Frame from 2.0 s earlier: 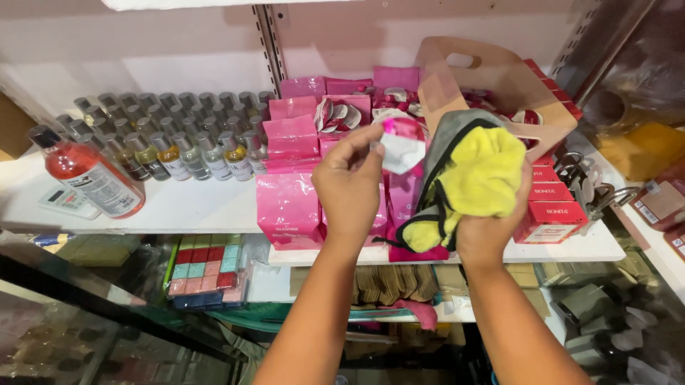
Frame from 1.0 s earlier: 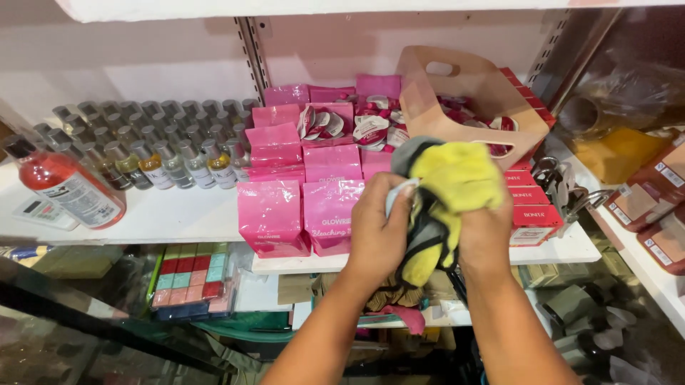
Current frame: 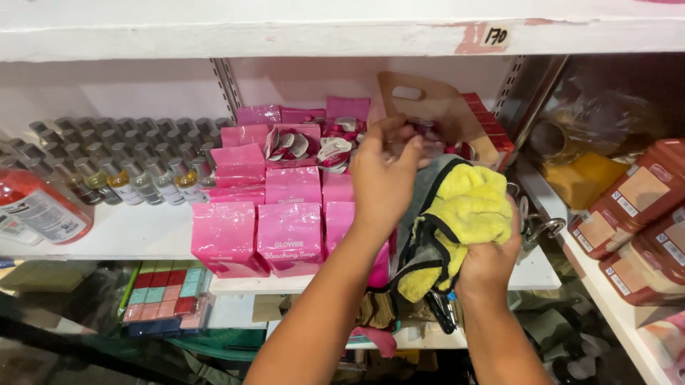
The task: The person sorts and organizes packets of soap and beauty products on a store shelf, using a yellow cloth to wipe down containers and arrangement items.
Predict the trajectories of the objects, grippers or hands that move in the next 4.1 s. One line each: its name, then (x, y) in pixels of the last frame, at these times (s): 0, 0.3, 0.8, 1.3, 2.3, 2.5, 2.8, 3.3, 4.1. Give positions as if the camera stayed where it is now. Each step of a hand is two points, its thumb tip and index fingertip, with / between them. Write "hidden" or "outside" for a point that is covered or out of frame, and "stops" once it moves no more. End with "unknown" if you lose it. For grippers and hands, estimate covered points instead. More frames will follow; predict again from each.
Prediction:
yellow and grey cloth: (455, 222) (414, 215) (358, 226) (361, 224) (386, 227) (401, 216) (404, 231) (451, 226) (347, 222)
pink and white spout sachet: hidden (334, 144) (334, 146) (321, 145) (369, 203) (367, 187) (377, 180) (407, 116) hidden
pink and white spout sachet: hidden hidden hidden hidden (332, 166) (332, 166) (332, 166) (332, 166) (324, 142)
left hand: (417, 139)/(407, 120) (347, 171)/(343, 157) (346, 170)/(329, 138) (327, 159)/(318, 141) (363, 233)/(378, 217) (364, 205)/(378, 198) (362, 191)/(377, 199) (425, 142)/(402, 129) (328, 172)/(331, 151)
right hand: (464, 214)/(483, 184) (420, 215)/(438, 182) (370, 231)/(370, 180) (373, 227)/(376, 180) (390, 210)/(403, 181) (405, 204)/(419, 176) (405, 216)/(420, 196) (465, 211)/(475, 190) (359, 226)/(360, 180)

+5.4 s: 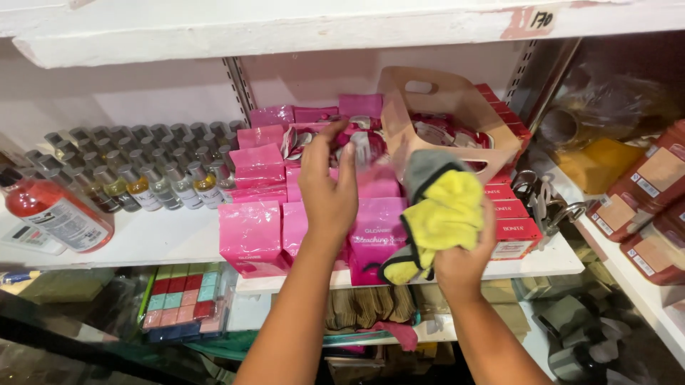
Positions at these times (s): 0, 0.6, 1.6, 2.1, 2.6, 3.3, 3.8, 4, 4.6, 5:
yellow and grey cloth: (439, 214) (470, 214) (469, 220) (438, 220) (382, 219) (381, 219) (408, 235) (412, 236) (441, 235) (441, 252)
pink and white spout sachet: (362, 148) (409, 215) (432, 148) hidden hidden hidden hidden hidden hidden hidden
pink and white spout sachet: hidden hidden hidden (382, 151) (354, 149) (358, 149) (378, 193) (386, 213) (376, 241) (402, 241)
left hand: (354, 146)/(348, 127) (402, 200)/(403, 181) (427, 142)/(408, 123) (374, 155)/(372, 139) (366, 166)/(362, 139) (349, 148)/(346, 138) (385, 208)/(375, 212) (390, 223)/(387, 220) (354, 228)/(374, 234) (377, 223)/(380, 233)
right hand: (441, 215)/(463, 187) (482, 199)/(492, 182) (487, 209)/(495, 189) (443, 212)/(453, 184) (394, 223)/(395, 179) (393, 220)/(398, 178) (394, 238)/(423, 185) (403, 233)/(425, 191) (443, 234)/(455, 211) (443, 235)/(452, 207)

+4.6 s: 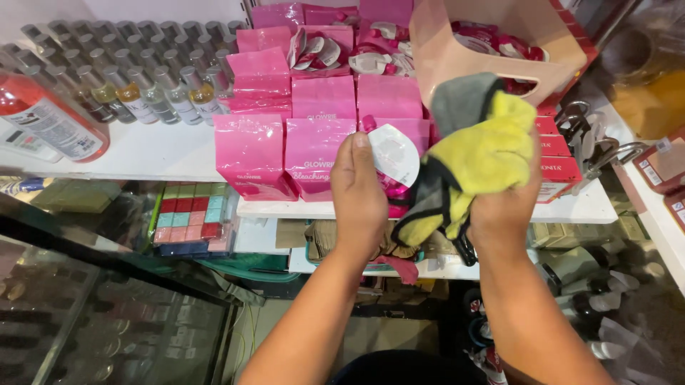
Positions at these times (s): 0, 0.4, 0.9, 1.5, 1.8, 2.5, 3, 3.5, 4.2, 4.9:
yellow and grey cloth: (471, 155) (468, 175) (535, 147) (494, 142) (434, 110) (323, 89) (317, 91) (315, 87) (374, 57) (505, 100)
pink and white spout sachet: (392, 158) (423, 160) (469, 120) hidden hidden hidden hidden hidden hidden hidden
pink and white spout sachet: hidden hidden hidden hidden (293, 20) (293, 20) (266, 18) (263, 19) (332, 56) (436, 110)
left hand: (367, 140)/(390, 150) (395, 135)/(397, 149) (445, 108)/(445, 105) (456, 72)/(439, 13) (330, 76)/(309, 33) (312, 78)/(309, 16) (312, 60)/(305, 21) (305, 51)/(289, 18) (295, 5)/outside (418, 88)/(426, 97)
right hand: (474, 154)/(493, 127) (474, 155)/(491, 121) (554, 130)/(561, 110) (505, 131)/(520, 102) (420, 119)/(458, 79) (338, 102)/(309, 18) (332, 105)/(315, 25) (328, 103)/(313, 26) (366, 63)/outside (511, 83)/(520, 54)

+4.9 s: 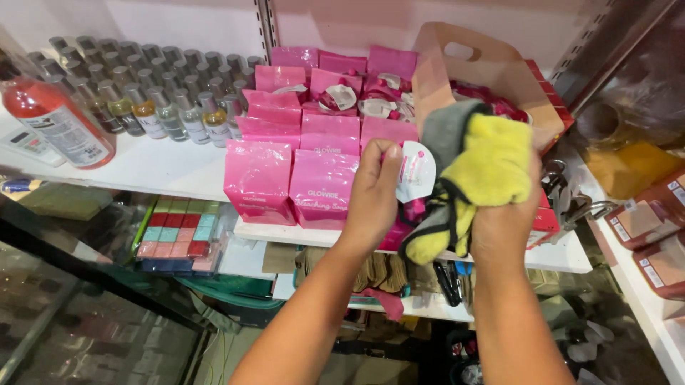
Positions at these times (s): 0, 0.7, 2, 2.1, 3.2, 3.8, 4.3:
yellow and grey cloth: (471, 171) (507, 163) (402, 147) (408, 145) (538, 165) (467, 169) (365, 159)
pink and white spout sachet: (414, 174) (453, 85) hidden hidden hidden hidden hidden
pink and white spout sachet: (337, 97) (337, 97) hidden hidden (458, 152) hidden hidden
pink and white spout sachet: hidden hidden hidden hidden (348, 85) (348, 85) (327, 84)
left hand: (402, 151)/(408, 158) (435, 90)/(424, 85) (369, 86)/(366, 75) (369, 84)/(366, 75) (448, 148)/(444, 150) (429, 103)/(422, 90) (347, 112)/(339, 85)
right hand: (475, 159)/(484, 136) (511, 158)/(539, 132) (404, 147)/(418, 112) (409, 146)/(428, 111) (568, 155)/(573, 142) (481, 157)/(499, 133) (374, 166)/(369, 106)

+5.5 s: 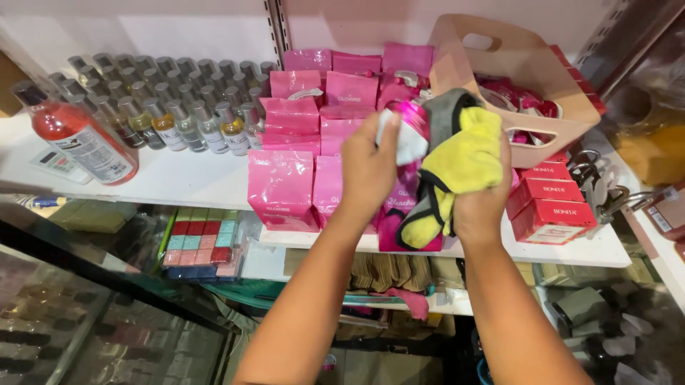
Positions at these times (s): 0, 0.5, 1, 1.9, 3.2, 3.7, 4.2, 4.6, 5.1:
yellow and grey cloth: (458, 163) (493, 174) (561, 172) (431, 177) (476, 184) (509, 194) (449, 187) (361, 155) (311, 158)
pink and white spout sachet: (405, 132) (429, 148) (491, 115) hidden hidden hidden hidden hidden hidden
pink and white spout sachet: (401, 108) (401, 108) (401, 108) (411, 110) (455, 140) (498, 97) hidden hidden hidden
left hand: (398, 120)/(397, 126) (419, 146)/(433, 157) (480, 133)/(486, 121) (410, 128)/(399, 97) (436, 141)/(447, 142) (484, 99)/(486, 86) (397, 117)/(402, 100) (303, 112)/(304, 92) (293, 99)/(287, 104)
right hand: (460, 150)/(479, 118) (495, 158)/(517, 128) (594, 153)/(596, 136) (434, 171)/(453, 135) (481, 173)/(515, 136) (539, 168)/(535, 155) (470, 174)/(479, 148) (368, 158)/(383, 101) (320, 167)/(300, 106)

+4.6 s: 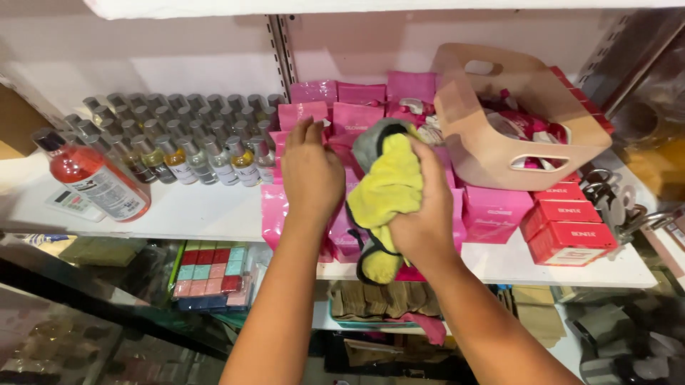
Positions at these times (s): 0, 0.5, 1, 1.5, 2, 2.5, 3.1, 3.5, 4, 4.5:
yellow and grey cloth: (385, 192) (332, 195) (323, 193) (345, 187) (481, 207) (478, 216) (506, 209) (529, 204) (436, 203) (420, 193)
pink and white spout sachet: (316, 126) (316, 126) (307, 128) (306, 103) (449, 173) (471, 158) (453, 193) (507, 112) hidden hidden
left hand: (322, 149)/(322, 129) (310, 135)/(303, 139) (320, 153)/(320, 140) (324, 133)/(314, 114) (426, 207)/(437, 188) (460, 182)/(460, 175) (449, 212)/(452, 205) (495, 129)/(493, 130) (398, 139)/(395, 131) (425, 142)/(409, 125)
right hand: (392, 195)/(406, 140) (341, 203)/(320, 145) (331, 205)/(313, 150) (358, 191)/(353, 131) (462, 194)/(522, 142) (487, 195)/(492, 170) (516, 186)/(520, 162) (557, 192)/(560, 175) (444, 202)/(450, 160) (428, 198)/(438, 155)

